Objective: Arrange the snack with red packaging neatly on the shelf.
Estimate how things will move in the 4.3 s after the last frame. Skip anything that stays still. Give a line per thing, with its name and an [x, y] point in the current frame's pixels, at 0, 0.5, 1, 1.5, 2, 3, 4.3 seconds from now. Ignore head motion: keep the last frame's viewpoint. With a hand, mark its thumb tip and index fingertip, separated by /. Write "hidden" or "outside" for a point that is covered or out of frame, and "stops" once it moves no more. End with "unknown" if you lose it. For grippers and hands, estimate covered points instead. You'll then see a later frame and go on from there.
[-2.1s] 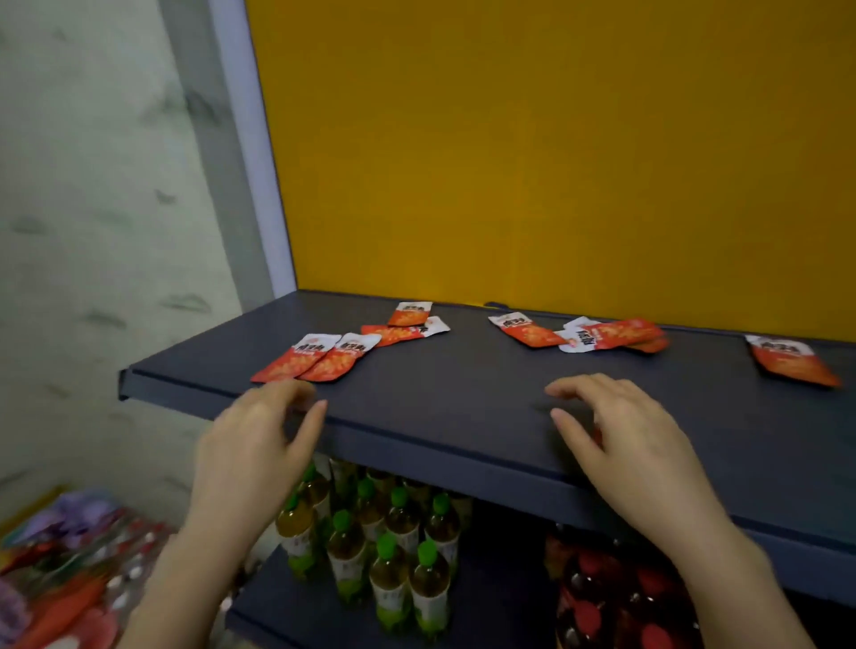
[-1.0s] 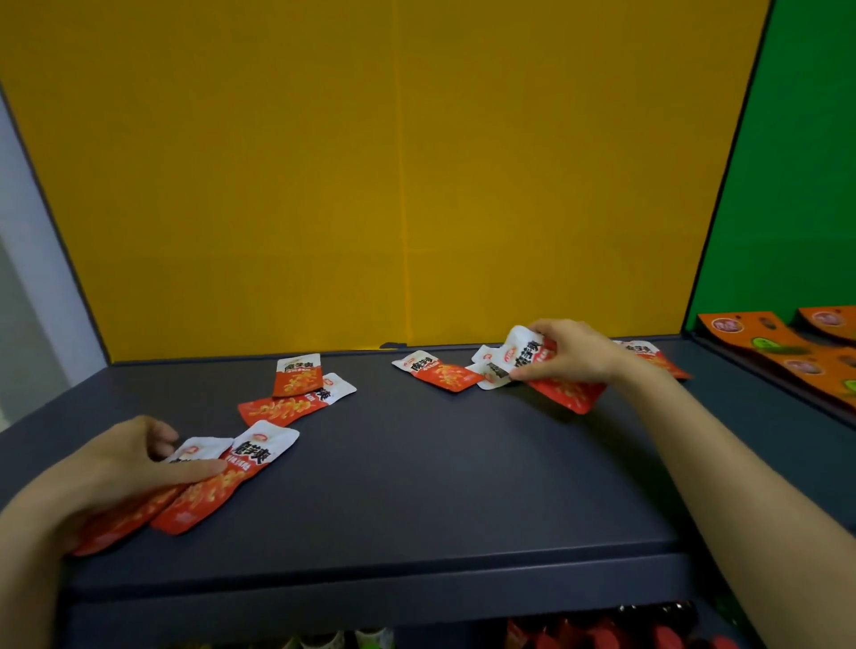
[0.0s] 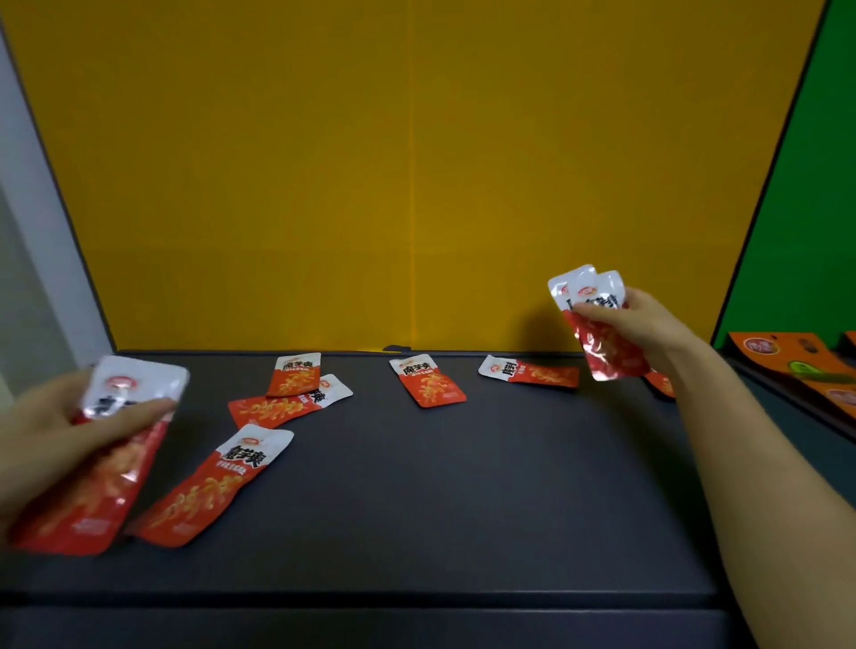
red and white snack packet: [102, 458] [221, 511] [228, 479] [603, 511] outside outside outside
red and white snack packet: [211, 486] [235, 441] hidden hidden hidden outside hidden
red and white snack packet: [609, 328] [552, 378] [572, 409] outside hidden hidden outside
red and white snack packet: [572, 294] [504, 364] [536, 415] outside hidden hidden outside
red and white snack packet: [530, 372] [487, 368] [637, 444] outside hidden hidden outside
left hand: [156, 429]/[141, 408] [280, 469]/[231, 434] [265, 414]/[252, 398] [598, 433]/[605, 434] outside outside outside
right hand: [572, 307]/[573, 300] [514, 377]/[527, 370] [530, 391]/[535, 384] outside unknown

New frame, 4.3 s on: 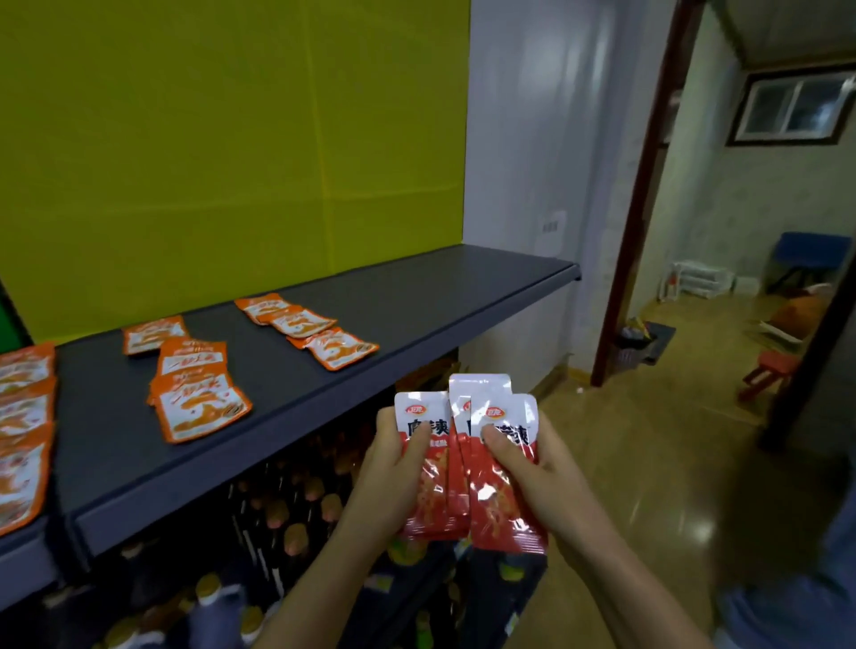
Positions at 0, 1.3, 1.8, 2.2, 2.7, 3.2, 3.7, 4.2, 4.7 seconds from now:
red and white snack packet: [428, 466] [249, 288] [261, 284] [279, 274] [280, 258] [292, 265] [308, 268] [331, 286] [321, 285]
red and white snack packet: hidden hidden [330, 320] [344, 315] [340, 300] [349, 307] [363, 310] [360, 311] [343, 314]
red and white snack packet: [506, 472] [359, 276] [339, 287] [345, 280] stops
red and white snack packet: [476, 395] [283, 285] [304, 288] [328, 280] [375, 264] [374, 300] stops
red and white snack packet: [457, 462] hidden hidden [277, 259] [298, 266] [312, 271] [330, 275] [379, 265] [409, 318]
left hand: [424, 415]/[424, 406] [270, 265]/[251, 278] [289, 269]/[276, 284] [310, 259]/[291, 267] [306, 247]/[291, 251] [320, 250]/[299, 258] [337, 255]/[318, 263] [320, 257]/[316, 260] [311, 253]/[301, 257]
right hand: [484, 425]/[483, 409] [353, 265]/[345, 268] [336, 277]/[348, 271] [318, 253]/[327, 267] [367, 254]/[379, 263] [366, 286]/[377, 292] [371, 253]/[379, 270] [382, 252]/[403, 271] [408, 301]/[430, 310]

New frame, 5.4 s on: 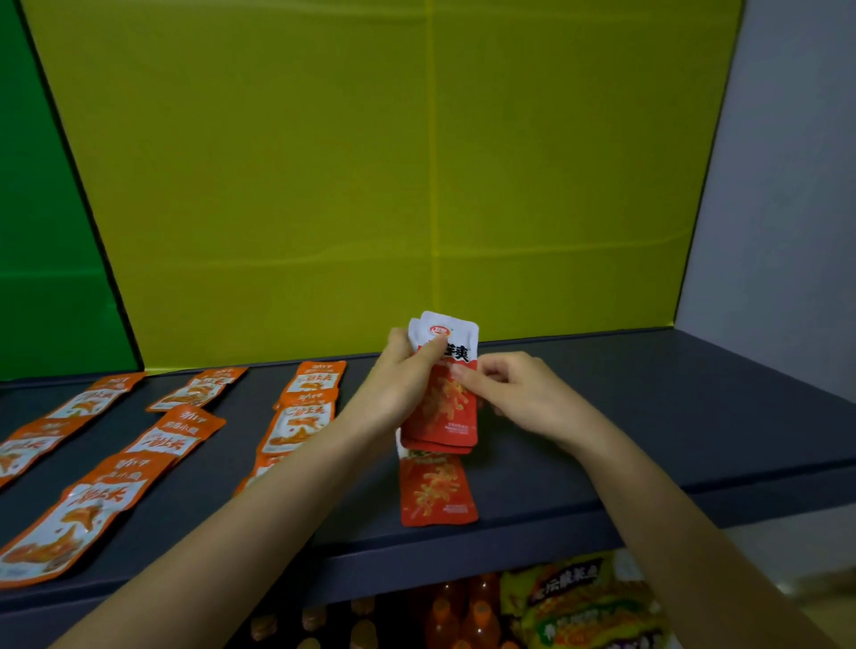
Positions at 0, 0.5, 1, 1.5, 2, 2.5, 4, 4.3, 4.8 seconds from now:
red and white snack packet: [445, 383] [559, 332] [513, 349] [506, 360] [524, 360] hidden hidden hidden hidden
red and white snack packet: [435, 447] [542, 395] [539, 398] [541, 399] [545, 398] hidden hidden hidden hidden
left hand: [442, 331]/[438, 340] [532, 386]/[531, 383] [529, 381]/[495, 373] [531, 381]/[500, 381] [439, 397]/[402, 394] unknown
right hand: [446, 363]/[467, 403] [565, 319]/[573, 341] [519, 336]/[525, 360] [504, 348]/[538, 361] [501, 320]/[494, 322] outside unknown

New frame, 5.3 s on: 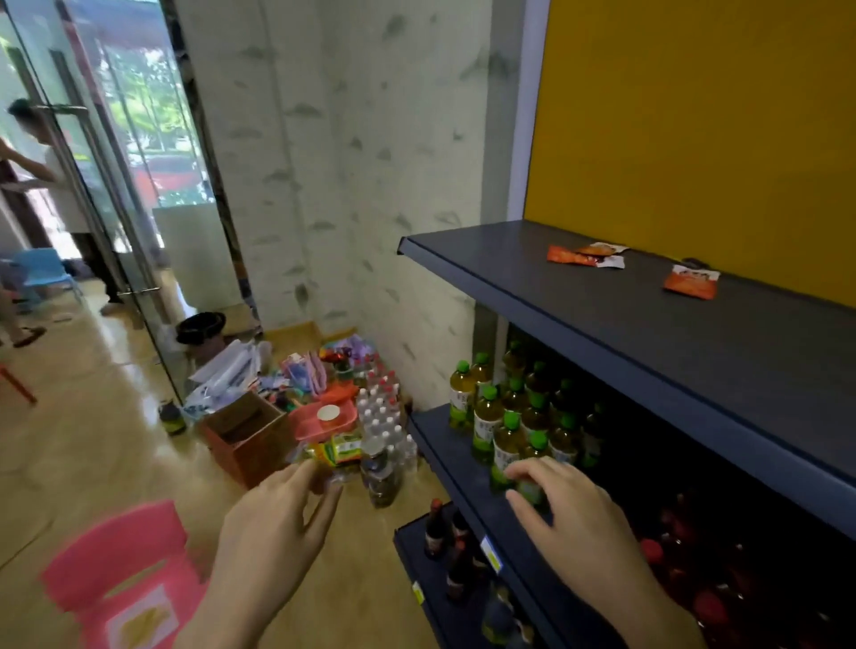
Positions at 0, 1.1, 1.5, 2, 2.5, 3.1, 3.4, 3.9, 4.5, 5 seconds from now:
red and white snack packet: [602, 249] [602, 249] [608, 244] [592, 224] [574, 246] [574, 245] [590, 231] outside hidden hidden
red and white snack packet: [583, 258] [583, 258] [583, 258] [583, 258] [596, 251] [598, 240] [613, 222] outside hidden hidden
red and white snack packet: [691, 281] [691, 281] [691, 281] [691, 281] [673, 278] [673, 295] [706, 280] outside hidden hidden
red and white snack packet: outside outside outside [840, 327] [700, 276] [700, 292] [748, 287] hidden hidden hidden
left hand: [343, 489]/[332, 491] [608, 232]/[599, 225] [621, 241]/[596, 242] [602, 234]/[581, 225] [585, 255]/[579, 249] [584, 260]/[587, 246] [606, 233]/[612, 225] outside unknown
right hand: [505, 478]/[493, 462] outside outside [800, 296]/outside [677, 259]/[716, 268] [670, 273]/[697, 282] [724, 257]/[749, 265] unknown

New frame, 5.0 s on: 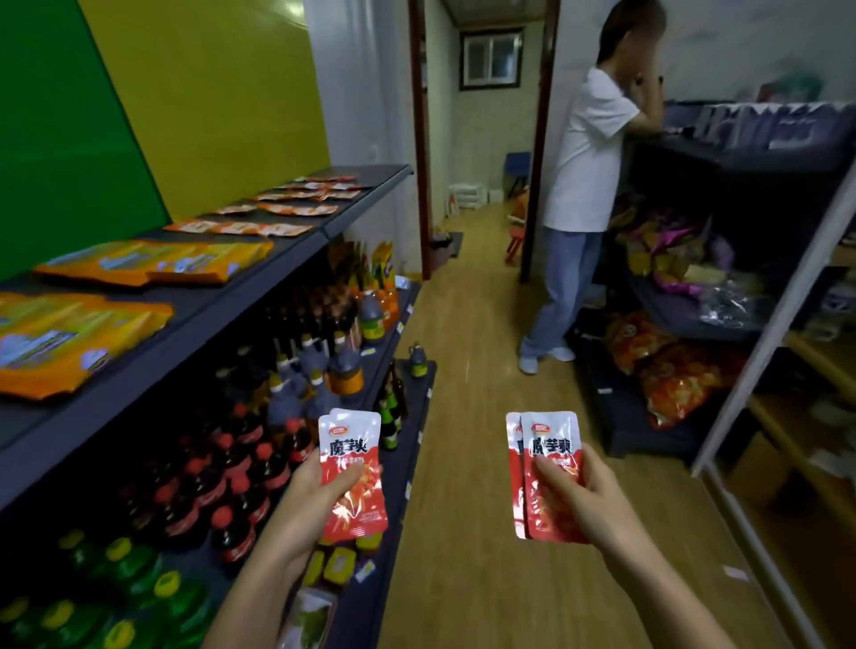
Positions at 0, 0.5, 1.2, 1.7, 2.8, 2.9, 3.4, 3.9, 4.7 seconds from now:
red and white snack packet: [352, 475] [411, 356] [445, 272] [431, 213] [366, 168] [363, 167] [356, 162] [356, 148] [348, 159]
red and white snack packet: [376, 454] [422, 331] [445, 256] [415, 201] hidden hidden hidden hidden [345, 146]
red and white snack packet: [516, 475] [513, 363] [507, 269] [460, 209] [370, 166] [367, 166] [362, 161] [363, 149] [327, 171]
red and white snack packet: [555, 476] [537, 362] [522, 265] [472, 203] [377, 167] [373, 167] [369, 174] stops
left hand: [363, 464]/[368, 445] [419, 345]/[417, 338] [450, 264]/[448, 261] [434, 207]/[433, 202] [369, 161]/[358, 158] [366, 160]/[355, 157] [359, 156]/[351, 155] [359, 146]/[357, 143] [347, 152]/[345, 155]
right hand: [536, 459]/[534, 451] [525, 347]/[524, 346] [515, 257]/[512, 258] [465, 197]/[464, 197] [364, 162]/[372, 170] [360, 164]/[371, 170] [357, 168]/[360, 175] [359, 143]/[363, 157] [327, 164]/[324, 167]

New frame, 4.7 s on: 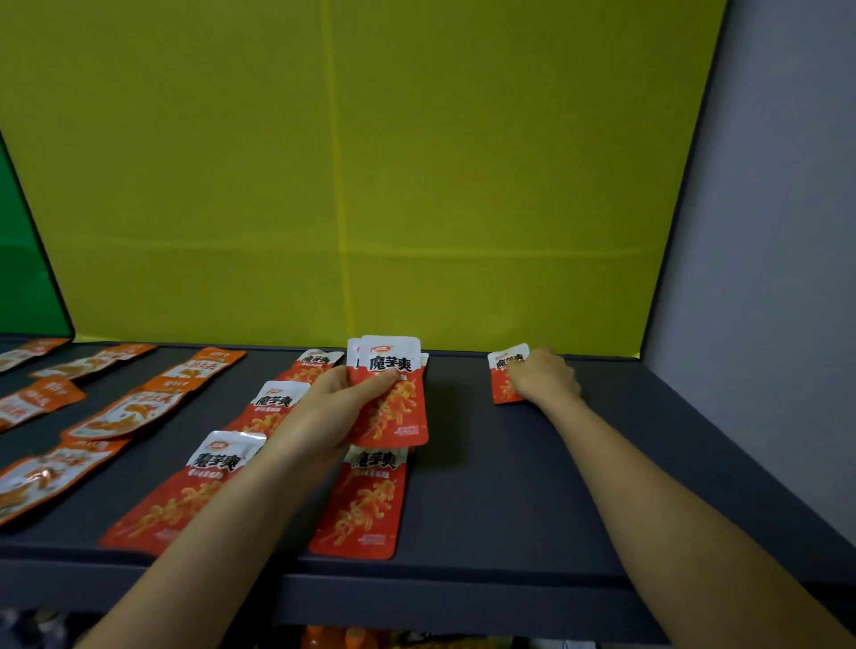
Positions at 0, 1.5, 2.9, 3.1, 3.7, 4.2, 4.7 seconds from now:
red and white snack packet: [391, 391] [553, 374] [517, 408] [519, 411] [526, 412] stops
red and white snack packet: [354, 355] [548, 490] [542, 486] [542, 488] [536, 487] [536, 487] [546, 490]
left hand: [403, 371]/[404, 375] [573, 475]/[527, 465] [576, 464]/[522, 479] [575, 458]/[523, 470] [514, 402]/[494, 391] [511, 411]/[506, 404] [518, 444]/[522, 423]
right hand: [514, 358]/[536, 358] [555, 357]/[549, 352] [516, 388]/[529, 392] [520, 385]/[535, 389] [547, 402]/[541, 379] [561, 411]/[560, 386] [573, 454]/[554, 406]

